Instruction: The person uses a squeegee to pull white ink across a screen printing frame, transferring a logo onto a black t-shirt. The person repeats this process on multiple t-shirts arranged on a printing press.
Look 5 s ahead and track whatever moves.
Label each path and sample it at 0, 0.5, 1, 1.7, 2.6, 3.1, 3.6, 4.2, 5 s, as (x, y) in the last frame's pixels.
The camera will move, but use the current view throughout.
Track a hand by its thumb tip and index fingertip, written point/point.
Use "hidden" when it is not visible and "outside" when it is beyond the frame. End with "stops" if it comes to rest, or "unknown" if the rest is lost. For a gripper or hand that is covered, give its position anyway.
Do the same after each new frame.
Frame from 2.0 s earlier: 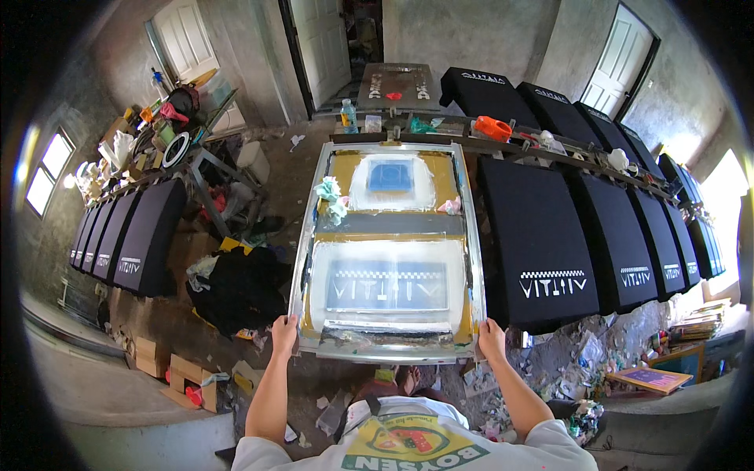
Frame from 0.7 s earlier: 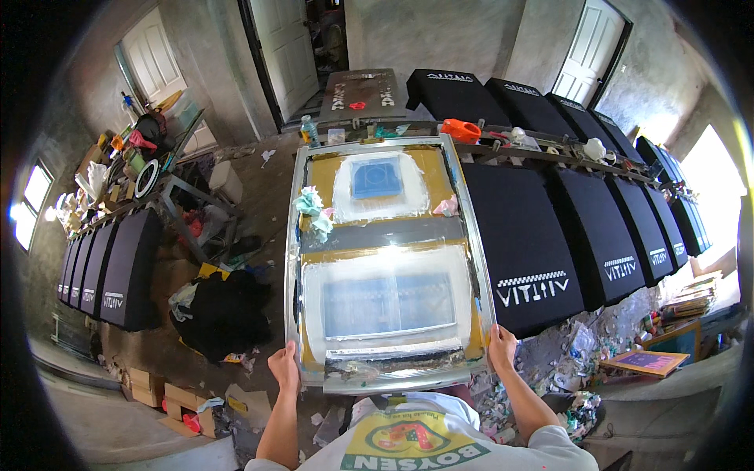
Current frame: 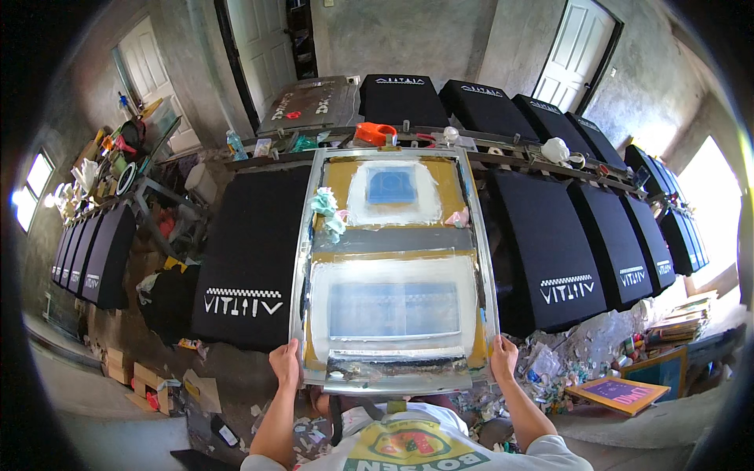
aluminum screen printing frame: (395, 256) (427, 258) (424, 252) stops
ink-covered metal squeegee: (398, 369) (430, 363) (436, 356) (434, 355) (439, 358) (437, 337) (432, 274) (431, 283) (420, 276)
left hand: (293, 340)/(292, 358) (324, 337)/(324, 352) (333, 335)/(329, 348) (336, 334)/(330, 348) (362, 371)/(365, 356) (380, 343)/(386, 333) (375, 279)/(379, 274) (374, 284)/(378, 279) (365, 284)/(368, 277)
right hand: (498, 337)/(496, 344) (523, 328)/(519, 335) (525, 321)/(524, 327) (521, 320)/(519, 327) (501, 355)/(500, 342) (490, 335)/(486, 326) (486, 276)/(479, 272) (486, 279)/(481, 275) (473, 277)/(466, 271)

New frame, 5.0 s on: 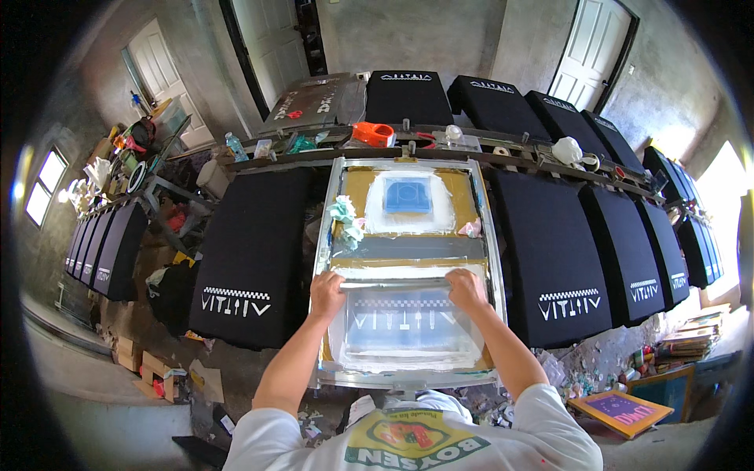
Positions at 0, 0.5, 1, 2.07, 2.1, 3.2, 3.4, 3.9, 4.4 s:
ink-covered metal squeegee: (396, 285) (411, 339) (415, 340) (409, 353) (408, 352) (407, 367) stops
left hand: (340, 290)/(341, 284) (350, 342)/(353, 333) (356, 341)/(360, 332) (352, 355)/(356, 346) (351, 354)/(355, 344) (308, 339)/(309, 353) (304, 338)/(307, 354) (305, 340)/(308, 356) (303, 342)/(307, 360)
right hand: (454, 288)/(447, 281) (470, 334)/(468, 328) (474, 340)/(470, 333) (468, 351)/(466, 345) (469, 351)/(466, 344) (507, 342)/(503, 345) (510, 341)/(506, 344) (511, 342)/(508, 347) (513, 344)/(509, 350)

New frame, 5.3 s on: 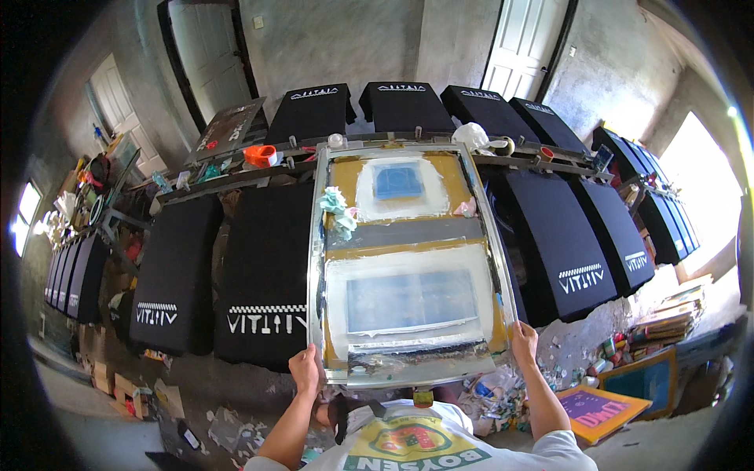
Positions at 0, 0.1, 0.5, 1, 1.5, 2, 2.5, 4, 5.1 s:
aluminum screen printing frame: (406, 248) (411, 249) (421, 261) (402, 270) (436, 264) (460, 257) stops
ink-covered metal squeegee: (418, 360) (425, 361) (443, 373) (418, 386) (453, 370) (481, 360) (481, 356) (478, 320) (468, 287)
left hand: (307, 344)/(308, 361) (316, 349)/(318, 366) (332, 367)/(334, 386) (307, 373)/(310, 387) (342, 361)/(342, 376) (375, 356)/(376, 372) (380, 349)/(377, 366) (427, 327)/(431, 320) (415, 296)/(418, 291)
right hand: (514, 322)/(510, 328) (522, 322)/(519, 331) (534, 326)/(531, 335) (516, 343)/(512, 348) (540, 331)/(536, 337) (556, 317)/(550, 321) (555, 315)/(550, 319) (521, 313)/(520, 307) (515, 283)/(511, 282)

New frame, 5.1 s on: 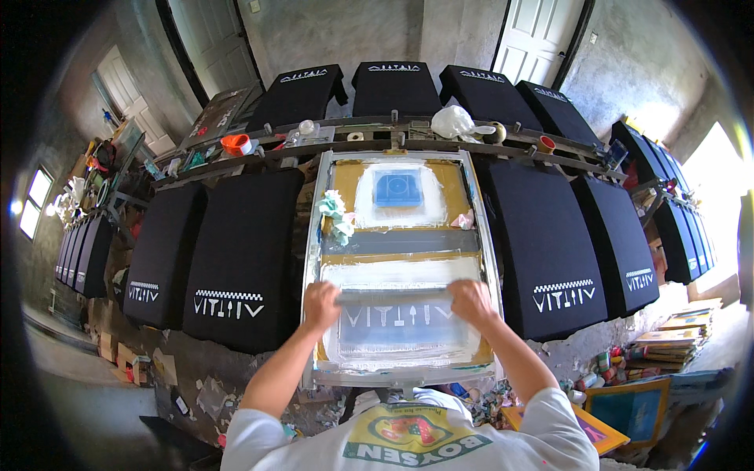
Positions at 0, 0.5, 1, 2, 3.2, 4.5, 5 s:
ink-covered metal squeegee: (396, 298) (393, 369) (414, 288) (397, 346) (406, 356) (410, 370) (405, 374)
left hand: (338, 301)/(338, 298) (334, 368)/(336, 362) (357, 287)/(360, 286) (340, 347)/(341, 341) (344, 353)/(348, 348) (301, 342)/(305, 358) (294, 341)/(297, 360)
right hand: (457, 299)/(452, 297) (455, 359)/(450, 355) (472, 289)/(468, 284) (456, 340)/(453, 336) (467, 354)/(464, 345) (507, 336)/(503, 341) (510, 341)/(505, 344)

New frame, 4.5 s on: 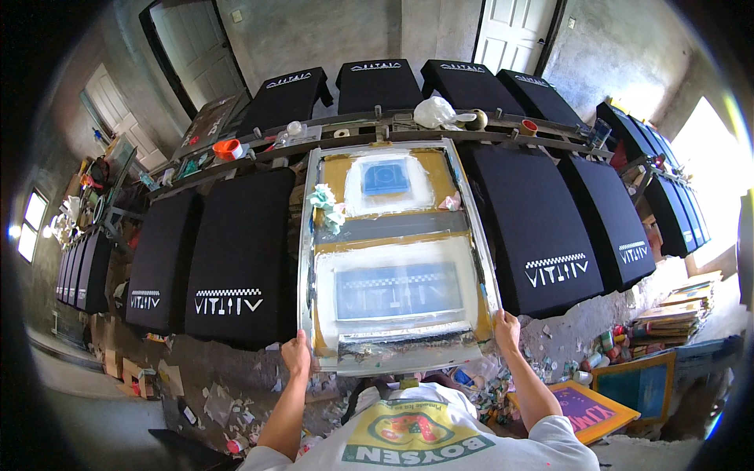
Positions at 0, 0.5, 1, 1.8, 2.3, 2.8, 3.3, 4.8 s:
aluminum screen printing frame: (392, 240) (390, 234) (445, 210) (565, 230) (560, 231) (559, 231) (577, 228) (577, 226)
ink-covered metal squeegee: (408, 350) (402, 353) (453, 337) (579, 323) (573, 327) (571, 326) (589, 315) (589, 310)
left hand: (299, 330)/(304, 346) (292, 328)/(296, 348) (336, 308)/(334, 330) (502, 320)/(504, 340) (492, 323)/(490, 343) (491, 323)/(491, 342) (523, 315)/(520, 334) (530, 305)/(520, 310)
right hand: (500, 310)/(498, 316) (504, 313)/(500, 318) (548, 298)/(541, 305) (624, 290)/(618, 294) (621, 292)/(616, 301) (618, 292)/(612, 297) (627, 284)/(621, 287) (623, 276)/(621, 277)

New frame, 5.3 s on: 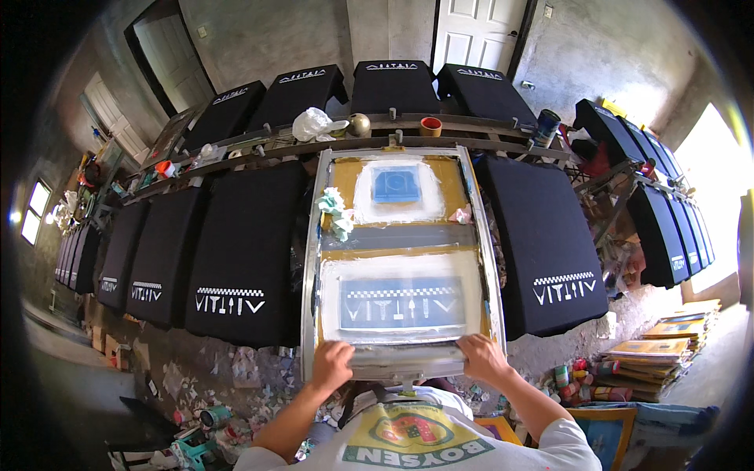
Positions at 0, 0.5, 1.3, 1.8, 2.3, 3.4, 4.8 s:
ink-covered metal squeegee: (405, 357) (403, 363) (399, 270) (398, 305) (402, 339) (410, 292) (404, 353)
left hand: (344, 359)/(351, 352) (344, 366)/(349, 360) (340, 276)/(345, 273) (338, 307)/(342, 303) (343, 338)/(345, 334) (354, 289)/(357, 286) (340, 350)/(346, 345)
right hand: (464, 358)/(458, 344) (464, 363)/(460, 354) (460, 273)/(453, 270) (458, 299)/(455, 298) (462, 330)/(456, 325) (468, 290)/(460, 282) (466, 350)/(463, 343)

